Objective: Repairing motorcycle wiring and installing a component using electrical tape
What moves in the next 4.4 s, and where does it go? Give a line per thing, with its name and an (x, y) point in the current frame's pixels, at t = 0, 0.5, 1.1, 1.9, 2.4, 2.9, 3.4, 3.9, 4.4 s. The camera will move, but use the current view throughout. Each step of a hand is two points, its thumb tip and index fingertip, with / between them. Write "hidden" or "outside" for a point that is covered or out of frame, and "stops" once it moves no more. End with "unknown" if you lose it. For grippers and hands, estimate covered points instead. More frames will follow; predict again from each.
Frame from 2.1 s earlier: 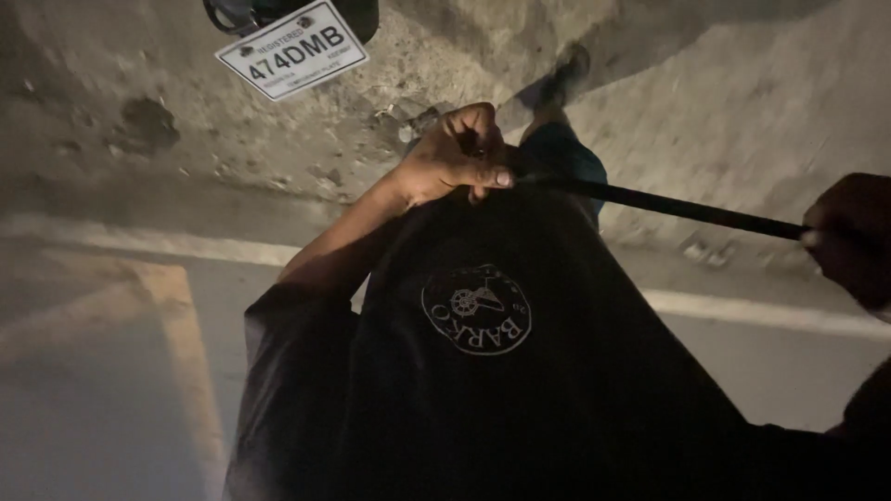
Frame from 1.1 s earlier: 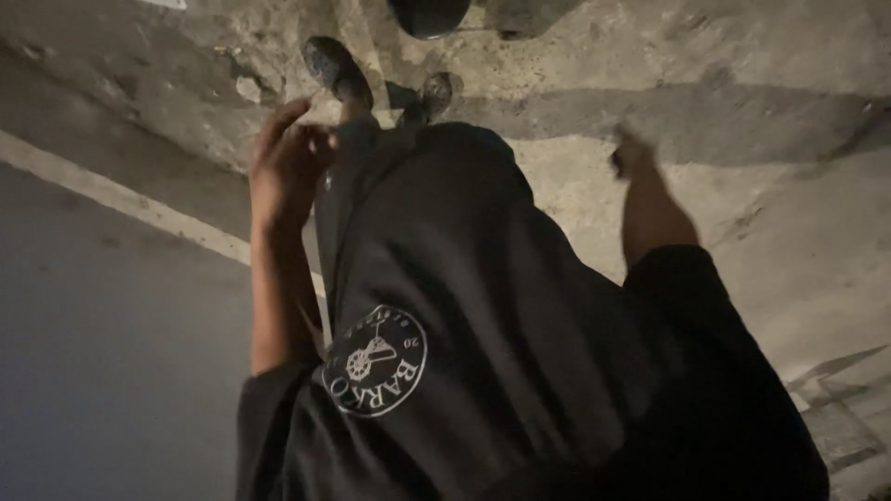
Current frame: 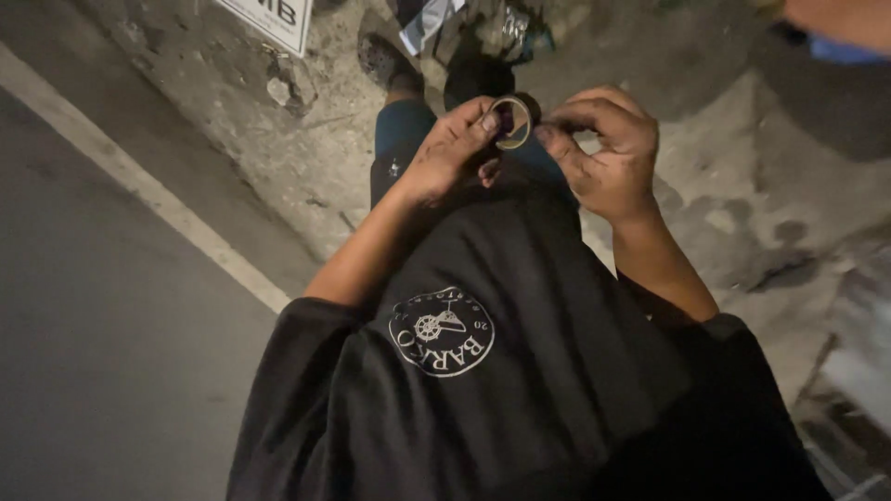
roll of black electrical tape: (508, 122) (468, 20) (443, 42) (414, 65) (442, 82) (438, 74) (437, 57) (437, 50) (434, 48)
small metal sleeve: hidden hidden outside (459, 15) (461, 39) (455, 56) (455, 45) (454, 35) (458, 25)
left hand: (497, 118)/(502, 130) (488, 48)/outside (425, 6)/(441, 12) (395, 58)/(418, 48) (426, 72)/(444, 49) (447, 67)/(450, 67) (448, 48)/(447, 52) (449, 37)/(449, 45) (452, 39)/(442, 39)
right hand: (541, 127)/(550, 118) (492, 16)/(493, 22) outside (458, 12)/(454, 6) (469, 47)/(461, 31) (462, 43)/(445, 33) (463, 41)/(443, 28) (458, 37)/(445, 26) (464, 24)/(457, 12)

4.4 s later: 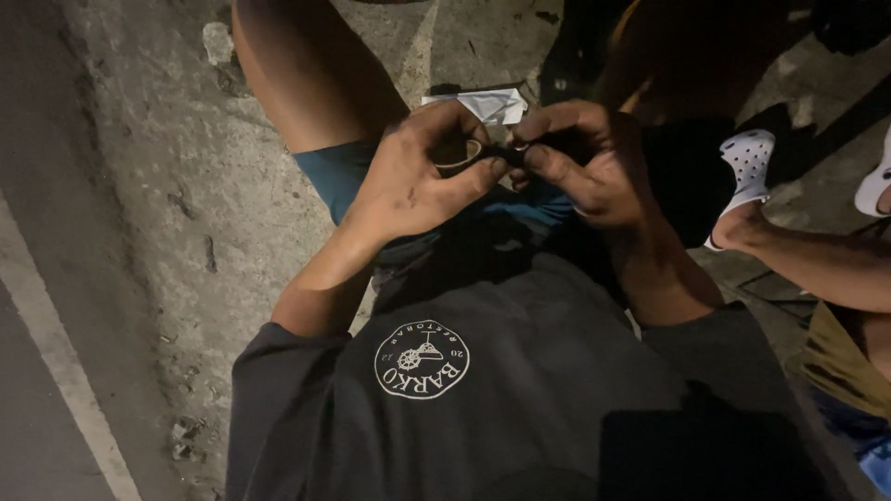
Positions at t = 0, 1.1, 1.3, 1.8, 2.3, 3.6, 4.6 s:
roll of black electrical tape: (458, 153) (492, 162) (496, 167) (500, 192) (433, 174) (449, 211) (423, 191)
small metal sleeve: (517, 147) (540, 140) (543, 137) (536, 159) (527, 143) (518, 179) (530, 176)
left hand: (497, 162)/(480, 151) (518, 197)/(489, 165) (516, 215)/(480, 180) (510, 245)/(500, 198) (459, 203)/(429, 198) (476, 264)/(440, 218) (451, 235)/(441, 196)
right hand: (527, 153)/(529, 129) (546, 159)/(544, 133) (544, 152)/(544, 129) (545, 178)/(535, 133) (538, 151)/(529, 125) (527, 208)/(522, 173) (533, 190)/(521, 170)

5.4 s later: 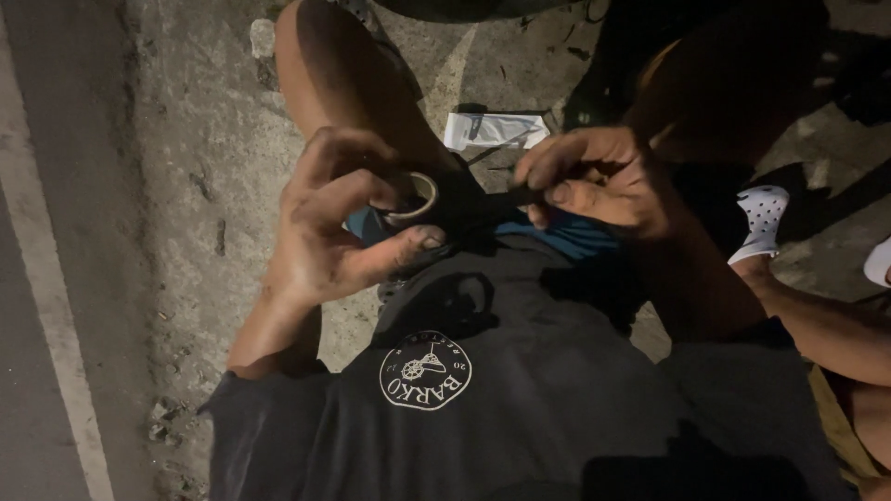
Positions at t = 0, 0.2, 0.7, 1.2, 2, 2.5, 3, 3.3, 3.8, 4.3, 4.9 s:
roll of black electrical tape: (409, 199) (413, 207) (434, 210) (462, 217) (490, 231) (410, 176) (417, 207) (412, 218) (438, 210) (484, 206) (503, 197)
small metal sleeve: (535, 189) (535, 183) (524, 190) (521, 199) (534, 201) (574, 154) (562, 160) (556, 157) (544, 176) (559, 196) (575, 174)
left hand: (434, 236)/(390, 215) (438, 244)/(400, 221) (453, 260)/(422, 223) (481, 265)/(450, 228) (489, 292)/(494, 235) (436, 228)/(414, 200) (451, 254)/(413, 211) (442, 262)/(407, 222) (471, 258)/(435, 219) (508, 253)/(476, 216) (529, 247)/(489, 211)
right hand: (548, 193)/(534, 189) (533, 218)/(548, 198) (524, 213)/(531, 202) (534, 213)/(523, 207) (521, 221)/(526, 187) (634, 168)/(590, 138) (628, 198)/(562, 149) (563, 191)/(573, 157) (554, 199)/(561, 178) (578, 198)/(552, 186) (559, 208)/(544, 145)

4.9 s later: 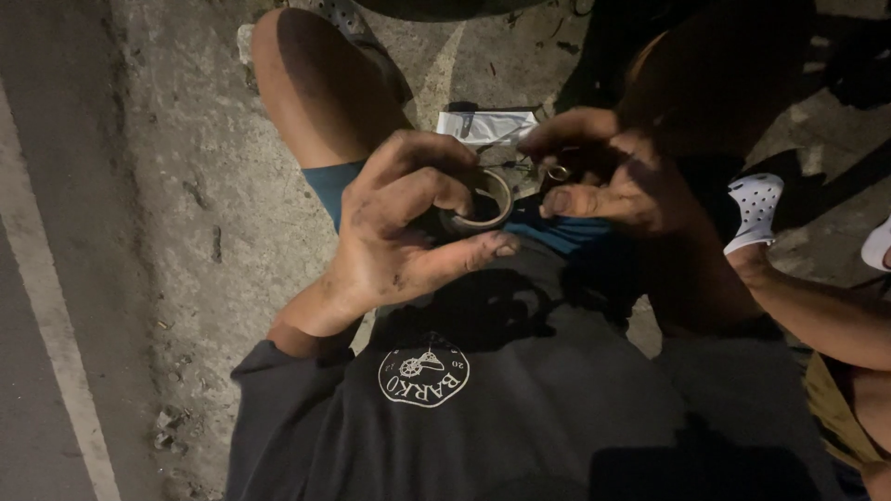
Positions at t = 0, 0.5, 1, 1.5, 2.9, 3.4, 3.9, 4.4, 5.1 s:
roll of black electrical tape: (480, 200) (478, 181) (485, 182) (498, 186) (418, 192) (414, 198) (433, 206) (465, 211) (501, 215)
small metal sleeve: (557, 173) (562, 179) (551, 171) (539, 169) (580, 155) (570, 173) (572, 186) (588, 195) (573, 211)
left hand: (508, 250)/(468, 215) (502, 223)/(464, 192) (509, 223)/(471, 190) (517, 231)/(484, 195) (444, 210)/(417, 193) (447, 223)/(403, 219) (470, 236)/(432, 223) (501, 245)/(457, 224) (532, 255)/(487, 225)
right hand: (542, 208)/(525, 145) (549, 204)/(544, 179) (550, 201)/(561, 165) (538, 192)/(554, 156) (584, 179)/(622, 138) (583, 200)/(614, 145) (586, 223)/(586, 192) (659, 227)/(638, 129) (592, 228)/(580, 221)

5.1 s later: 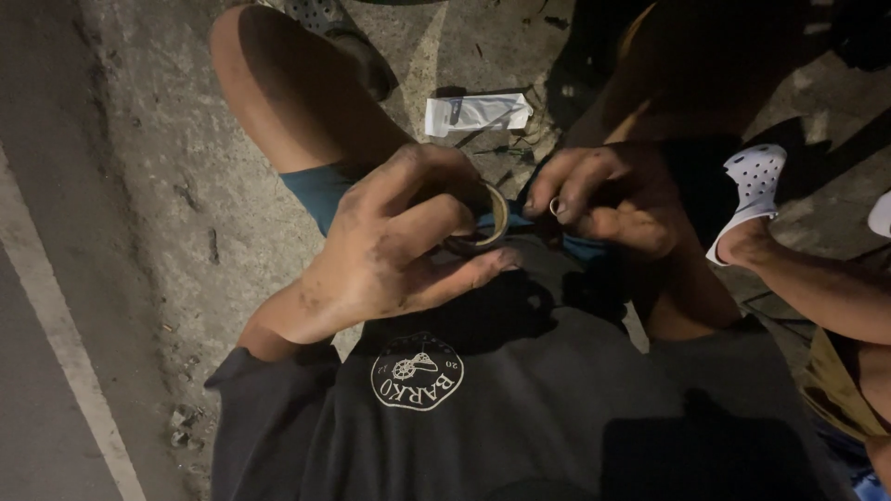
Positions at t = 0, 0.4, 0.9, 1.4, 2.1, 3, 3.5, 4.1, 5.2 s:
roll of black electrical tape: (476, 218) (490, 222) (501, 241) (397, 191) (402, 204) (442, 223) (460, 225) hidden hidden
small metal sleeve: (557, 206) (546, 203) (532, 204) (554, 194) (542, 201) (542, 196) (540, 198) hidden hidden
left hand: (511, 260)/(462, 230) (516, 268)/(472, 231) (488, 307)/(487, 240) (431, 225)/(409, 184) (436, 241)/(383, 213) (472, 270)/(423, 236) (488, 275)/(441, 234) (450, 156)/(431, 167) (546, 47)/(547, 13)
right hand: (578, 222)/(565, 215) (570, 215)/(554, 206) (546, 215)/(537, 189) (566, 200)/(553, 178) (564, 204)/(542, 193) (575, 212)/(553, 206) (551, 236)/(549, 209) (551, 272)/(537, 273) (741, 10)/outside

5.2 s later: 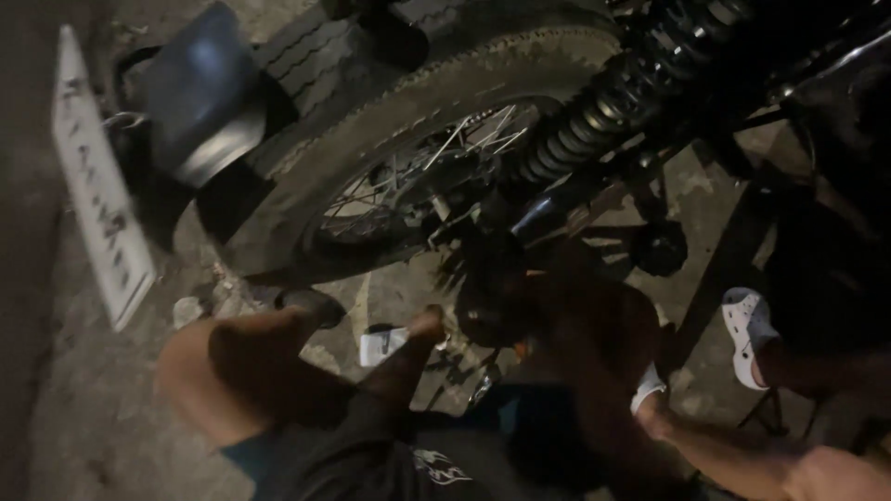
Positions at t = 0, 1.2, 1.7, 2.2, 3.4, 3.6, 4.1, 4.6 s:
small metal sleeve: hidden outside outside outside (496, 114) (556, 130) (508, 121) (476, 200)
left hand: (444, 299)/(439, 280) outside/(438, 8) outside/(448, 4) outside/(465, 5) (483, 124)/(486, 113) (417, 96)/(422, 116) (495, 103)/(483, 109) (460, 232)/(474, 208)
right hand: (535, 294)/(542, 271) outside outside outside (509, 110)/(505, 99) (560, 110)/(564, 107) (522, 116)/(522, 103) (487, 212)/(483, 200)

